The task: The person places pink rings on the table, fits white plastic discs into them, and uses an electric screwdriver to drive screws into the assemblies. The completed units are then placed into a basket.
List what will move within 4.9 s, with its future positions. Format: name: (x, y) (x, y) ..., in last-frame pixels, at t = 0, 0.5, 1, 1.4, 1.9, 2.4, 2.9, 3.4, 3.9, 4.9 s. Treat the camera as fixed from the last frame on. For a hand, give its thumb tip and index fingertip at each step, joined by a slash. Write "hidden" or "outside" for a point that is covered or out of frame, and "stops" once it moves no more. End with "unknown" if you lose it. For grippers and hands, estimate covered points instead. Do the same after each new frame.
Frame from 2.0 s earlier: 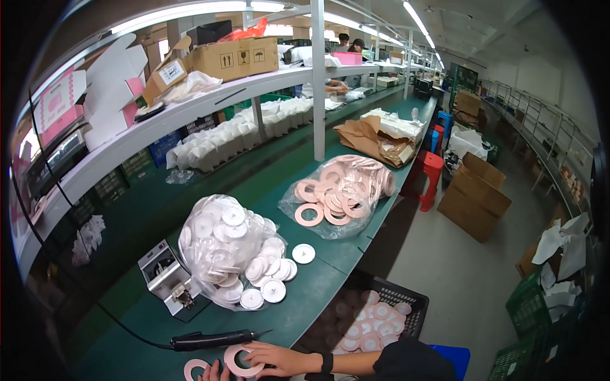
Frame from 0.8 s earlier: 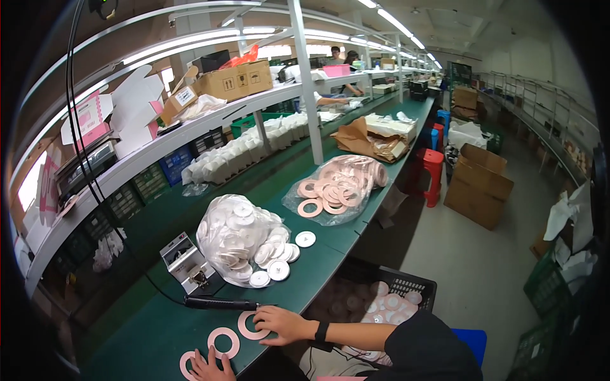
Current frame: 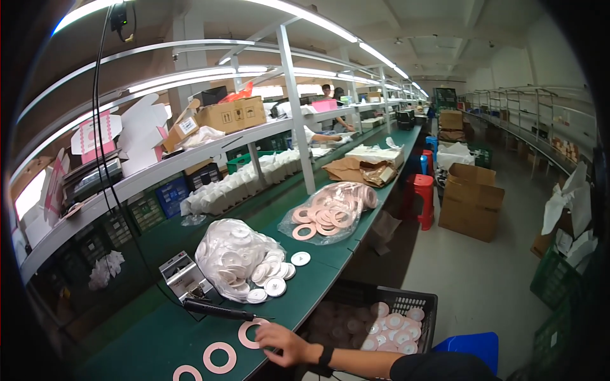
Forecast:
right hand: (266, 356)/(263, 350) outside (271, 376)/(262, 378) (277, 379)/outside (278, 377)/outside (339, 361)/(339, 358) outside/(376, 373) outside/(368, 379) outside (331, 277)/(332, 271)

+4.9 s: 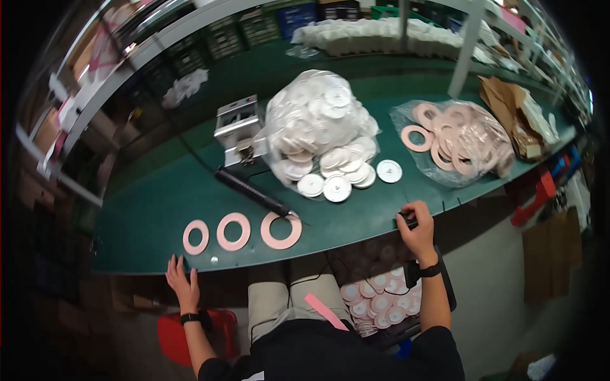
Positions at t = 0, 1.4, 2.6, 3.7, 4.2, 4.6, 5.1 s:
pink plastic ring: (281, 229) (277, 247) (274, 245) (265, 241) stops
white plastic disc: (336, 189) (340, 187) (275, 247) (232, 233) stops
white plastic disc: hidden (341, 189) (281, 248) hidden hidden hidden (266, 247)
small black device with cable: (409, 220) (375, 239) hidden hidden hidden hidden hidden
left hand: (191, 271)/(180, 257) (275, 266)/(274, 256) (277, 269)/(268, 239) unknown
right hand: (399, 217)/(405, 211) (342, 199)/(334, 174) (280, 263)/(275, 237) (241, 249)/(238, 226) (240, 247)/(240, 227) (239, 250)/(234, 231) (257, 255)/(253, 236)

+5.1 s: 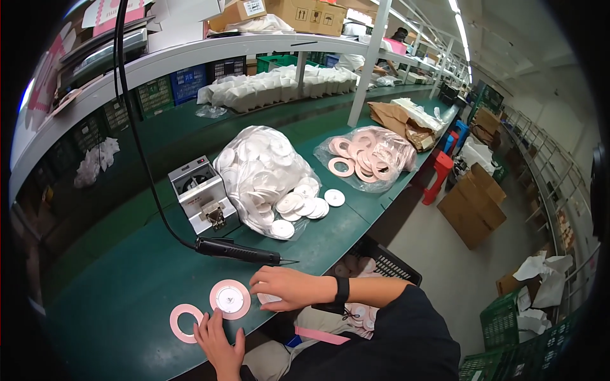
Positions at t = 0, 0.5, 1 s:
pink plastic ring: (273, 294) (276, 291) (278, 282)
white plastic disc: (271, 296) (276, 291) (281, 282)
left hand: (239, 334)/(219, 314) (237, 334)/(223, 317) (234, 356)/(220, 346)
right hand: (265, 308)/(253, 293) (291, 305)/(284, 288) (289, 301)/(283, 291)

